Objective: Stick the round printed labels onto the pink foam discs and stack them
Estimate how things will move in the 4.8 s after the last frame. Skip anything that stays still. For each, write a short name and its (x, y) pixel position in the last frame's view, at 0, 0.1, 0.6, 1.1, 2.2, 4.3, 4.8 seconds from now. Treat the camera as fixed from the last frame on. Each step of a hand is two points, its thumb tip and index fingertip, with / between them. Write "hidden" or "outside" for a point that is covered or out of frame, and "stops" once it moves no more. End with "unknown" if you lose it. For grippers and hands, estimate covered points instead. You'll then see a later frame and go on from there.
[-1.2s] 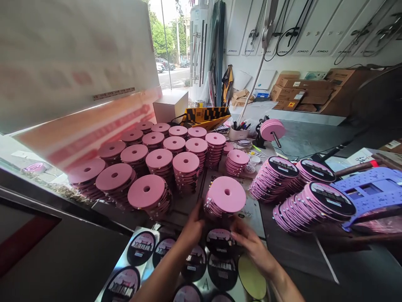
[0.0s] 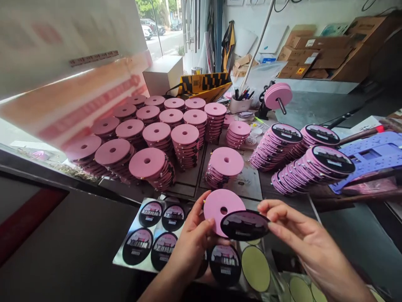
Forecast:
pink foam disc: (224, 211) (225, 217) (232, 229) (232, 229) (231, 229) (252, 197) (253, 198)
round black printed label: (245, 226) (242, 228) (233, 229) (233, 231) (231, 231) (252, 197) (253, 197)
left hand: (217, 218)/(209, 193) (221, 226)/(215, 199) (225, 245)/(224, 210) (231, 257)/(226, 210) (230, 247)/(225, 209) unknown
right hand: (264, 223)/(266, 227) (260, 224)/(262, 222) (247, 223)/(251, 221) (247, 224)/(250, 223) (246, 226)/(249, 226) (252, 191)/(249, 194) (239, 248)/(247, 228)

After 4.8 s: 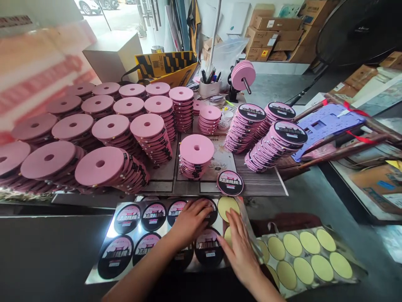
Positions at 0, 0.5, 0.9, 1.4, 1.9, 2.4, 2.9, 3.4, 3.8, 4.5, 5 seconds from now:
pink foam disc: (197, 148) (197, 148) (197, 148) (197, 148) (197, 148) (193, 154) (196, 195) (200, 201) (201, 201) (202, 201) (212, 203)
round black printed label: (205, 211) (205, 211) (205, 211) (227, 210) (232, 229) (198, 146) (198, 198) (201, 205) (202, 205) (202, 202) (212, 203)
glossy sheet of round labels: (178, 237) (196, 241) (197, 239) stops
left hand: (206, 221)/(214, 209) (228, 221)/(227, 202) (227, 220)/(226, 202) (227, 223)/(228, 204) (211, 214)/(217, 199) (178, 154)/(177, 141) (187, 212)/(184, 180) (192, 224)/(186, 186) (193, 219)/(186, 186) (196, 219)/(186, 187) (197, 201)/(193, 187)
right hand: (221, 234)/(226, 213) (231, 210)/(230, 201) (229, 203)/(227, 201) (232, 205)/(229, 204) (239, 233)/(232, 233) (209, 143)/(212, 142) (211, 189)/(215, 185) (215, 197)/(218, 193) (215, 198)/(218, 193) (214, 198)/(216, 197) (225, 190)/(224, 182)

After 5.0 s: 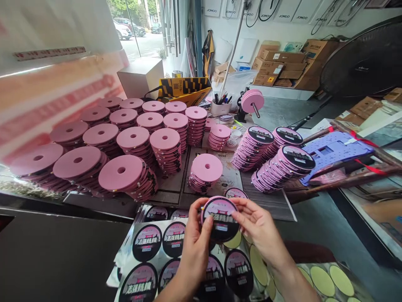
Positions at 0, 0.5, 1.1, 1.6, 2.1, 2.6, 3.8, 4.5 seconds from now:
pink foam disc: (220, 219) (240, 198) stops
round black printed label: (220, 219) (240, 197) stops
pink foam disc: (207, 167) (207, 167) (207, 167) (207, 167) (207, 167) (207, 167) (207, 209) (214, 213)
round black printed label: (239, 273) (239, 273) (239, 273) (241, 265) (245, 268) (216, 162) (220, 207) (216, 216)
left hand: (208, 214)/(204, 200) (210, 242)/(223, 230) (243, 261)/(246, 235) (243, 257)/(246, 238) (244, 256)/(246, 238) (194, 176)/(190, 163) (198, 211)/(195, 190) (200, 218)/(201, 193)
right hand: (236, 206)/(235, 199) (247, 192)/(247, 190) (247, 258)/(248, 242) (251, 256)/(247, 250) (259, 276)/(251, 276) (229, 161)/(230, 158) (232, 199)/(233, 196) (229, 206)/(231, 203)

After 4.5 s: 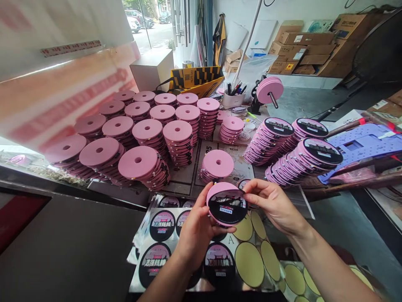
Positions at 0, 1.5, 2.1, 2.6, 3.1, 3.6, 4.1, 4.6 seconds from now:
pink foam disc: (225, 204) (225, 204) (257, 189) stops
round black printed label: (227, 206) (226, 204) (257, 188) (254, 189) stops
round black printed label: (219, 221) (219, 221) (219, 221) (219, 221) (219, 221) (219, 221) (240, 224) (250, 177)
glossy sheet of round labels: (217, 246) (217, 246) (215, 243) (227, 245) (233, 246) stops
left hand: (212, 206)/(213, 184) (226, 221)/(213, 186) (222, 238)/(229, 214) (243, 253)/(242, 214) (234, 227)/(242, 211) (235, 227)/(242, 211) (236, 226)/(239, 209) (211, 194)/(212, 187)
right hand: (242, 196)/(244, 194) (239, 196)/(241, 199) (266, 181)/(266, 179) (262, 204)/(259, 202) (246, 220)/(244, 213) (247, 222)/(243, 214) (248, 222)/(243, 218) (261, 184)/(264, 181)

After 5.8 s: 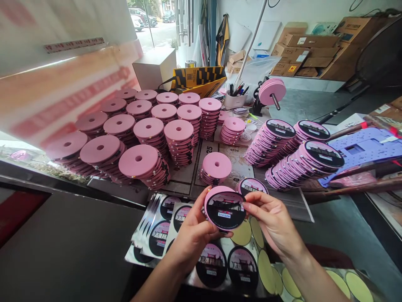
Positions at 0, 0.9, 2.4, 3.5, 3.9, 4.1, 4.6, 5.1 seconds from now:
pink foam disc: (223, 207) (223, 208) (222, 207) (265, 187) (255, 187) stops
round black printed label: (226, 211) (223, 211) (224, 211) (266, 186) (255, 187) stops
round black printed label: (242, 269) (242, 269) (242, 269) (242, 269) (242, 269) (242, 269) (242, 269) (247, 262)
left hand: (219, 229)/(212, 189) (221, 226)/(210, 187) (220, 226)/(209, 187) (230, 214)/(223, 189) (224, 238)/(238, 223) (235, 255)/(246, 225) (250, 252)/(254, 234) (251, 256)/(253, 238)
right hand: (242, 204)/(245, 200) (241, 206)/(244, 203) (241, 206)/(243, 203) (275, 184)/(274, 178) (267, 181)/(266, 177) (272, 205)/(270, 201) (253, 250)/(251, 237) (257, 256)/(250, 253)

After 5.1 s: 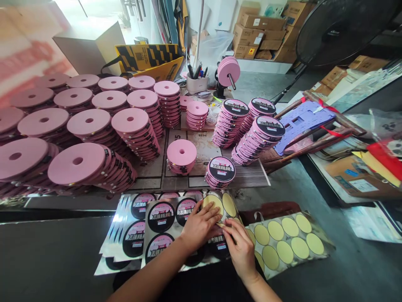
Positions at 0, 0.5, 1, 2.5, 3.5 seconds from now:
pink foam disc: (182, 152) (182, 152) (179, 178) (186, 195) (223, 167)
round black printed label: (219, 239) (200, 155) (184, 177) (188, 196) (223, 166)
left hand: (223, 232)/(224, 216) (180, 184)/(178, 172) (169, 189)/(163, 164) (179, 214)/(170, 181) (192, 206)/(188, 183)
right hand: (228, 230)/(222, 229) (210, 153)/(214, 148) (188, 165)/(192, 161) (192, 185)/(195, 182) (226, 161)/(225, 157)

